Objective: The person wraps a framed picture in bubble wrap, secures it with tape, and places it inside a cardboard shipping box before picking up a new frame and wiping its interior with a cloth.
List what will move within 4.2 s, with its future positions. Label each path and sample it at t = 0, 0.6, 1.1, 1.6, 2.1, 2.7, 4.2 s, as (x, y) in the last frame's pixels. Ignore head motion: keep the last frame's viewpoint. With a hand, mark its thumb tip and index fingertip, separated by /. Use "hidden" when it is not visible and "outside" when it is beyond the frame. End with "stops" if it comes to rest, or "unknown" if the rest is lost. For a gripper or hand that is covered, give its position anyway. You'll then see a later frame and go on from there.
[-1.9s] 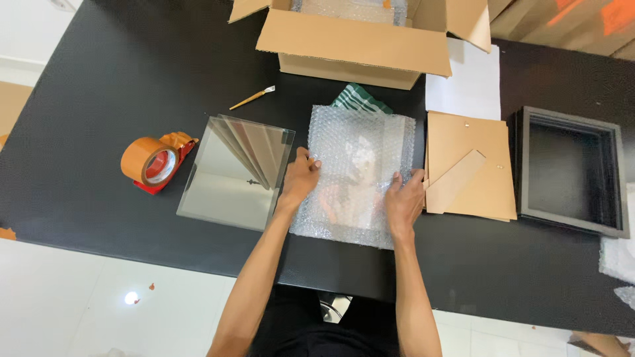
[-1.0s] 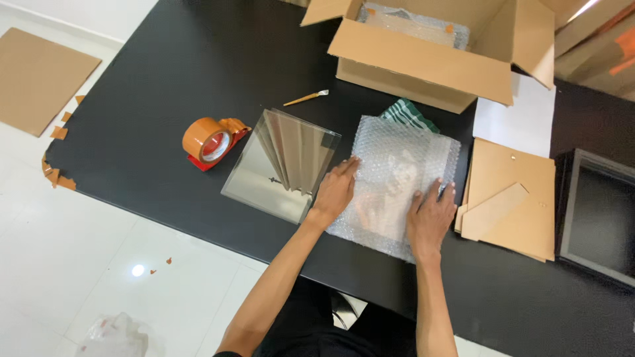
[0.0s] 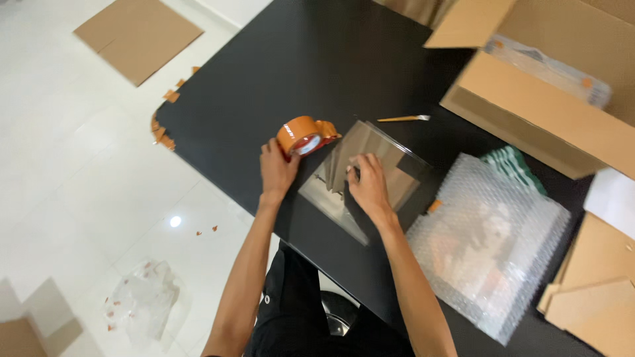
red dispenser with brown tape roll: (305, 137) (300, 148) (314, 155) (331, 159) (382, 156) (437, 170) (444, 180)
left hand: (296, 155)/(277, 140) (285, 156)/(276, 141) (316, 176)/(297, 144) (313, 162)/(321, 140) (339, 142)/(373, 141) (408, 150)/(434, 150) (423, 154)/(452, 155)
right hand: (349, 167)/(351, 162) (336, 142)/(338, 146) (359, 158)/(362, 165) (381, 186)/(380, 191) (416, 204)/(412, 211) (470, 235)/(471, 246) (480, 235)/(458, 235)

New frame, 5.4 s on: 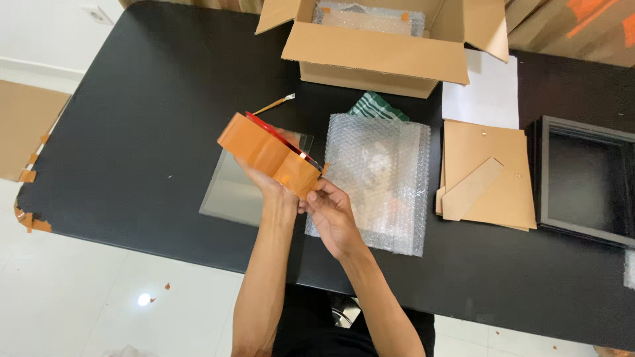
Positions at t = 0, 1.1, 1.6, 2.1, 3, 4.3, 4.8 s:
red dispenser with brown tape roll: (268, 154) (222, 151) (179, 175) (189, 172) stops
small piece of brown tape: hidden (308, 199) (326, 184) (331, 185) (318, 203) (310, 207) (309, 204)
left hand: (258, 159)/(274, 147) (195, 149)/(226, 123) (151, 153)/(166, 149) (169, 153)/(175, 162) (324, 210)/(326, 192) (309, 211)/(303, 208) (309, 209)/(301, 207)
right hand: (309, 193)/(308, 192) (309, 207)/(309, 202) (324, 192)/(326, 187) (334, 190)/(333, 186) (325, 215)/(327, 211) (317, 216)/(316, 214) (324, 215)/(313, 199)

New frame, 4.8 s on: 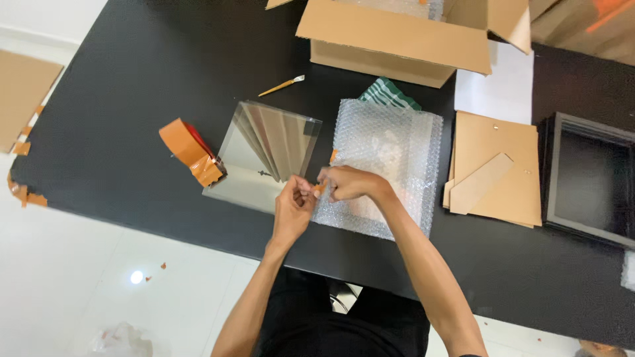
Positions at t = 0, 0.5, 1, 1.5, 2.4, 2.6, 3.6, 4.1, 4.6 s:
left hand: (318, 193)/(310, 191) (314, 198)/(303, 194) (314, 205)/(310, 200) (315, 207)/(313, 201) (310, 206)/(314, 200) (325, 205)/(326, 198) (344, 157)/(339, 162) (337, 151)/(337, 158) (364, 148)/(357, 165)
right hand: (332, 201)/(321, 184) (322, 195)/(319, 183) (324, 199)/(324, 195) (330, 205)/(326, 208) (334, 212)/(333, 212) (341, 213)/(339, 213) (425, 177)/(440, 173) (430, 174)/(434, 168) (431, 182)/(438, 174)

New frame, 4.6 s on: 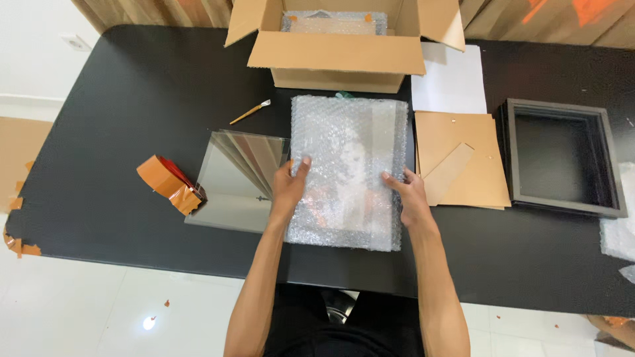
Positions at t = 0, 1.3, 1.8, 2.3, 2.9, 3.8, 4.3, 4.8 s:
bubble-wrapped framed picture: (347, 172) (387, 158) (425, 115) (371, 91) outside outside (338, 9) (337, 43)
left hand: (315, 157)/(313, 173) (325, 152)/(341, 164) (336, 80)/(356, 92) outside/(321, 16) outside outside outside (287, 49)/(288, 51)
right hand: (388, 179)/(396, 171) (414, 157)/(409, 161) (392, 93)/(393, 111) (411, 46)/(437, 67) outside outside outside (374, 29)/(384, 30)

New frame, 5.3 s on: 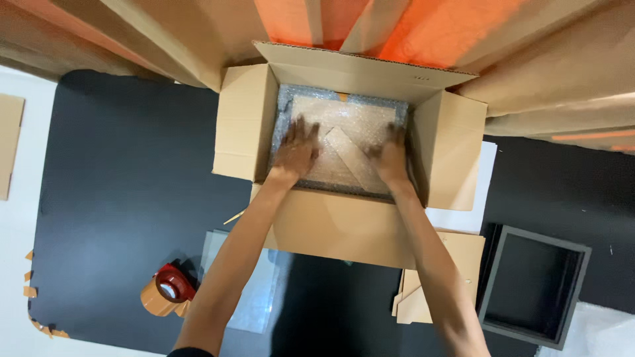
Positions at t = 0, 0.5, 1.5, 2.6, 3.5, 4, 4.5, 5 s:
empty black picture frame: (535, 286) (535, 286) (535, 286) (535, 286) (535, 286) (535, 286) (529, 293) (506, 302)
left hand: (318, 146)/(322, 116) (302, 161)/(307, 120) (355, 220)/(348, 203) (321, 337)/(327, 324) outside (485, 342)/(488, 328) (495, 343)/(485, 321) (460, 349)/(460, 340)
right hand: (369, 152)/(390, 127) (365, 144)/(390, 126) (378, 215)/(384, 206) (331, 332)/(335, 320) outside outside (474, 355)/(487, 353) outside

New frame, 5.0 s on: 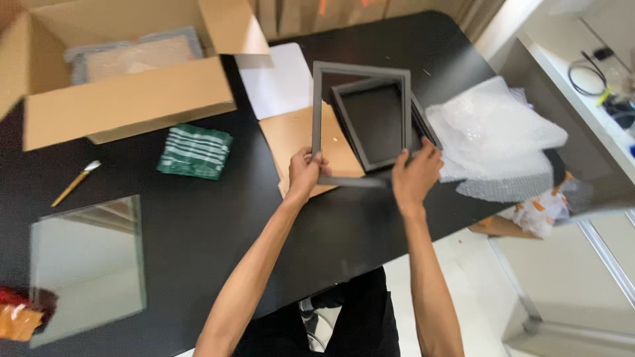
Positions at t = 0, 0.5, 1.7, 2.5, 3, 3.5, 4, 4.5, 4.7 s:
empty black picture frame: (361, 125) (257, 188) (219, 240) (226, 240) (227, 238) (227, 236) (227, 232) (224, 225) (224, 223)
green striped cloth: (195, 152) (195, 152) (195, 152) (156, 185) (168, 188) (208, 177) (257, 208) (254, 211) (265, 245)
left hand: (321, 155)/(322, 151) (204, 232)/(200, 230) (153, 264)/(148, 254) (160, 253)/(159, 234) (163, 255)/(163, 237) (169, 254)/(167, 236) (166, 254)/(167, 235) (165, 247)/(165, 229) (164, 243)/(165, 226)
right hand: (407, 152)/(423, 141) (292, 192)/(299, 184) (232, 204)/(242, 194) (161, 196)/(148, 180) (173, 199)/(173, 190) (211, 193)/(205, 180) (253, 232)/(247, 213) (254, 226)/(245, 214) (265, 260)/(254, 249)

